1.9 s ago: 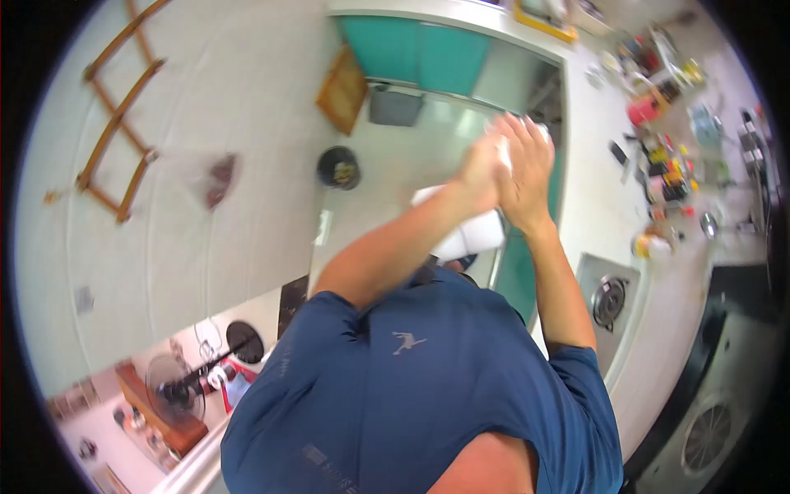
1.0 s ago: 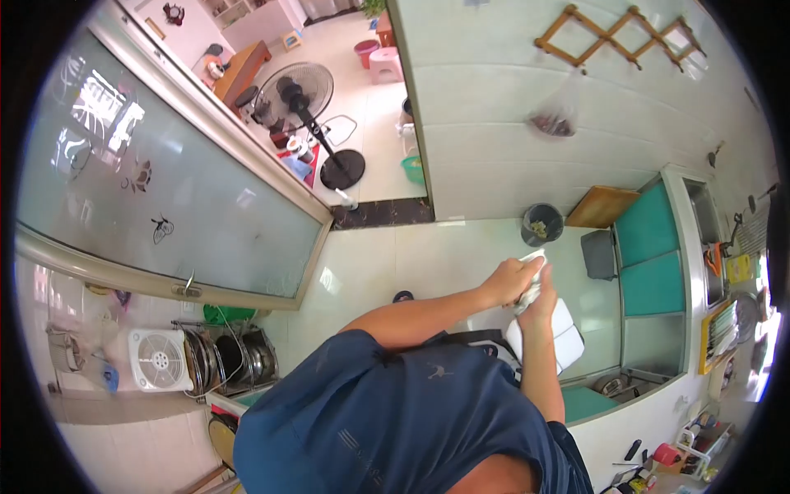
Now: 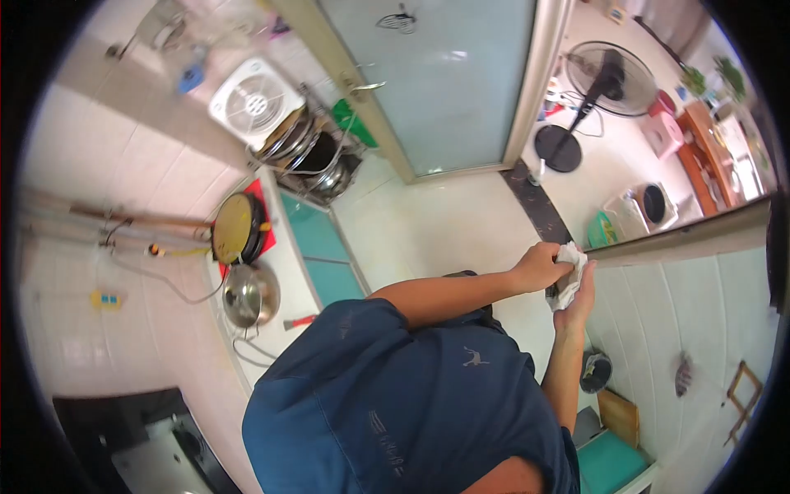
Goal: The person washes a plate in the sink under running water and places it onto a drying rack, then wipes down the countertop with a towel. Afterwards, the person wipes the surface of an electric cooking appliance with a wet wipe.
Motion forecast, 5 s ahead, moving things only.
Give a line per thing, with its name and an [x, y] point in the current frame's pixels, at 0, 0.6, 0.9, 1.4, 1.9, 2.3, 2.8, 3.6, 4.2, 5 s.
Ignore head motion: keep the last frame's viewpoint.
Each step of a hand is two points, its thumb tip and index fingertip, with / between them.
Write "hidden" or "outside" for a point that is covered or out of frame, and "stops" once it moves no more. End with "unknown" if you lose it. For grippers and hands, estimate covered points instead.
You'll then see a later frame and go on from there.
white wet wipe: [569, 274] [540, 259] [470, 212] [343, 164] [288, 151] [233, 186] [231, 222] [210, 245] [222, 257] [210, 246]
left hand: [570, 266]/[568, 260] [534, 247]/[528, 248] [451, 202]/[450, 205] [320, 181]/[322, 182] [284, 205]/[286, 205] [249, 251]/[239, 252] [251, 273]/[238, 269] [251, 220]/[247, 253] [250, 214]/[245, 250] [251, 217]/[238, 239]
right hand: [596, 261]/[573, 245] [557, 255]/[549, 247] [488, 203]/[481, 198] [349, 142]/[345, 148] [288, 134]/[284, 143] [235, 181]/[235, 184] [238, 217]/[233, 227] [218, 247]/[212, 252] [229, 249]/[225, 260] [217, 245]/[211, 251]

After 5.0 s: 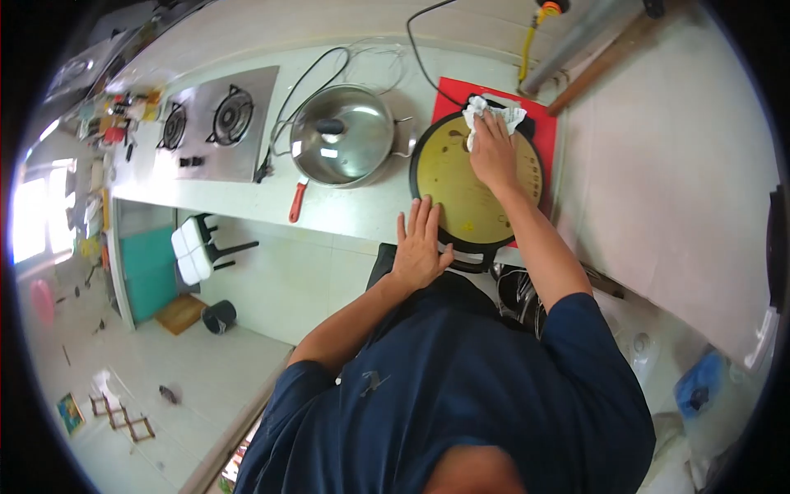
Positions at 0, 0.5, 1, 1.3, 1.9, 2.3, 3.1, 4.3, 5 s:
white wet wipe: [491, 116] [505, 127] [458, 212] [451, 132] [532, 203] [537, 190] [547, 187] [441, 214] [458, 227]
left hand: [449, 244]/[434, 202] [448, 244]/[423, 204] [451, 244]/[422, 205] [449, 244]/[425, 204] [448, 243]/[428, 204] [447, 243]/[430, 205] [450, 244]/[433, 207] [430, 263]/[441, 251] [436, 266]/[437, 253]
right hand: [480, 132]/[481, 112] [490, 142]/[492, 121] [464, 240]/[451, 221] [444, 159]/[439, 131] [516, 212]/[531, 197] [525, 199]/[543, 189] [543, 183]/[540, 181] [450, 227]/[435, 220] [459, 233]/[444, 230]

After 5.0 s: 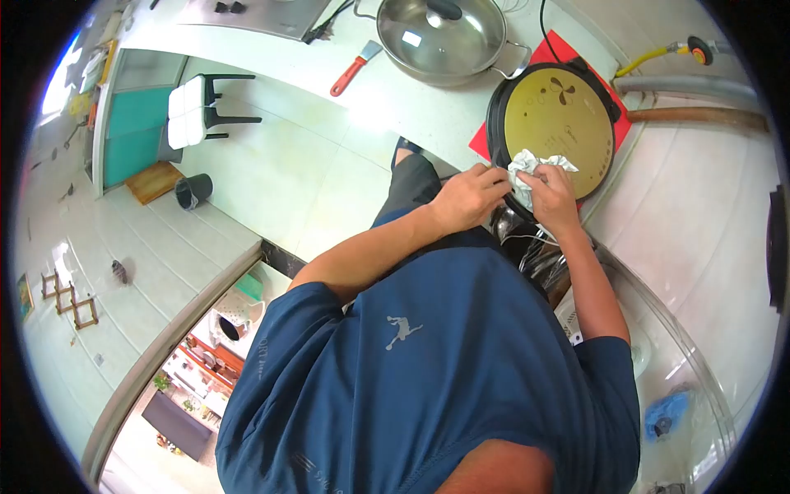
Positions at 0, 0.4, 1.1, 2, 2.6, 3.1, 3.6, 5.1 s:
white wet wipe: [533, 170] [516, 149] [507, 132] [605, 98] [560, 131] [579, 160] [617, 170] [613, 97]
left hand: [499, 199]/[510, 186] [499, 200]/[511, 187] [500, 200]/[511, 186] [504, 205]/[518, 192] [507, 200]/[520, 195] [509, 204]/[523, 200] [508, 202]/[521, 194] [508, 198]/[520, 189]
right hand: [530, 176]/[518, 166] [524, 161]/[511, 151] [514, 145]/[505, 128] [588, 102]/[596, 89] [538, 155]/[549, 133] [558, 181]/[578, 161] [588, 176]/[608, 155] [590, 86]/[608, 82]

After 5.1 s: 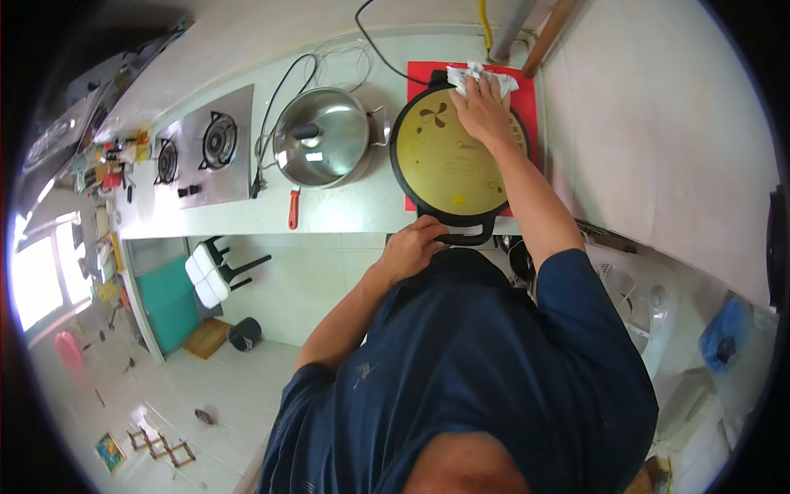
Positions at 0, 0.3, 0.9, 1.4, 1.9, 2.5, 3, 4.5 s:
white wet wipe: [480, 80] [423, 129] [513, 138] [511, 104] [502, 82] [489, 90] [471, 69] [442, 80]
left hand: [440, 241]/[446, 226] [440, 242]/[447, 229] [440, 243]/[448, 229] [446, 242]/[448, 227] [456, 241]/[445, 230] stops
right hand: [453, 91]/[468, 70] [428, 156]/[420, 132] [505, 152]/[509, 130] [504, 112]/[515, 98] [492, 88]/[505, 76] [489, 99]/[487, 76] [465, 72]/[453, 63] [458, 83]/[441, 67]

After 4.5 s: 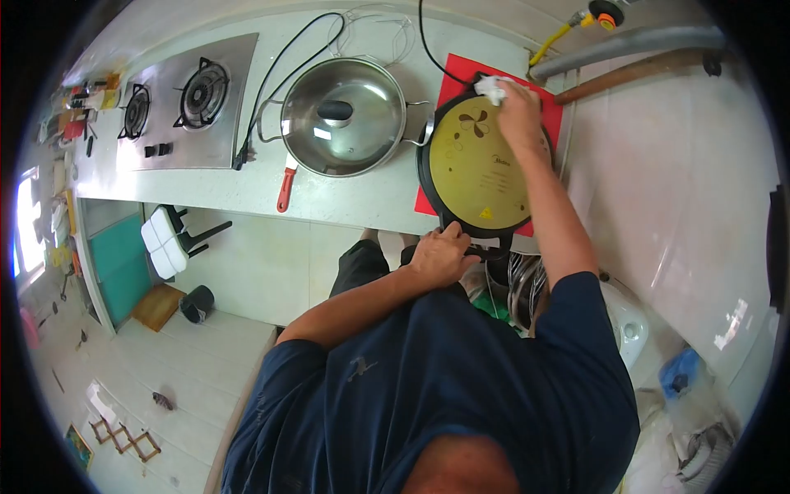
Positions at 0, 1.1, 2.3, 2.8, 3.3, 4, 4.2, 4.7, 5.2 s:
white wet wipe: [492, 89] [533, 147] [464, 188] [471, 185] [464, 174] [481, 205] [453, 186] [432, 185] [519, 130]
left hand: [475, 257]/[463, 243] [476, 258]/[465, 243] [469, 258]/[460, 244] [459, 252]/[461, 235] [450, 255]/[461, 240] [467, 254]/[476, 243] stops
right hand: [507, 97]/[497, 76] [526, 155]/[545, 139] [468, 205]/[470, 191] [465, 206]/[474, 191] [459, 192]/[461, 186] [483, 223]/[485, 205] [459, 207]/[456, 192] [443, 196]/[433, 184] [516, 137]/[520, 126]

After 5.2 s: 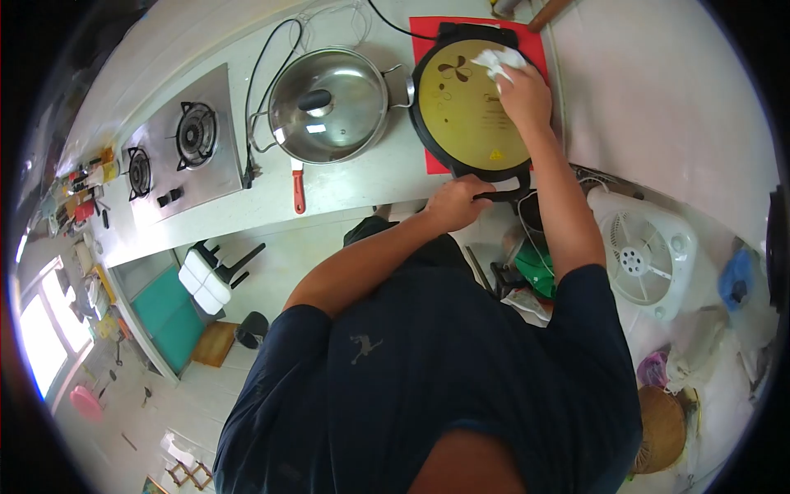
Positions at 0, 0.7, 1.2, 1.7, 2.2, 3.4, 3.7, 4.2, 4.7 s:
white wet wipe: [499, 63] [506, 146] [499, 160] [452, 146] [454, 153] [540, 161] [535, 178] [527, 184] [491, 190]
left hand: [489, 201]/[492, 188] [488, 201]/[491, 188] [488, 201]/[491, 188] [473, 213]/[486, 191] [471, 211]/[484, 191] [490, 202]/[496, 187] [491, 202]/[496, 187] [479, 204]/[486, 169] [449, 166]/[482, 141]
right hand: [498, 71]/[498, 59] [512, 164]/[511, 148] [517, 169]/[510, 158] [465, 157]/[454, 144] [471, 163]/[459, 153] [536, 167]/[541, 160] [533, 187]/[540, 180] [525, 199]/[530, 190] [506, 207]/[506, 185]

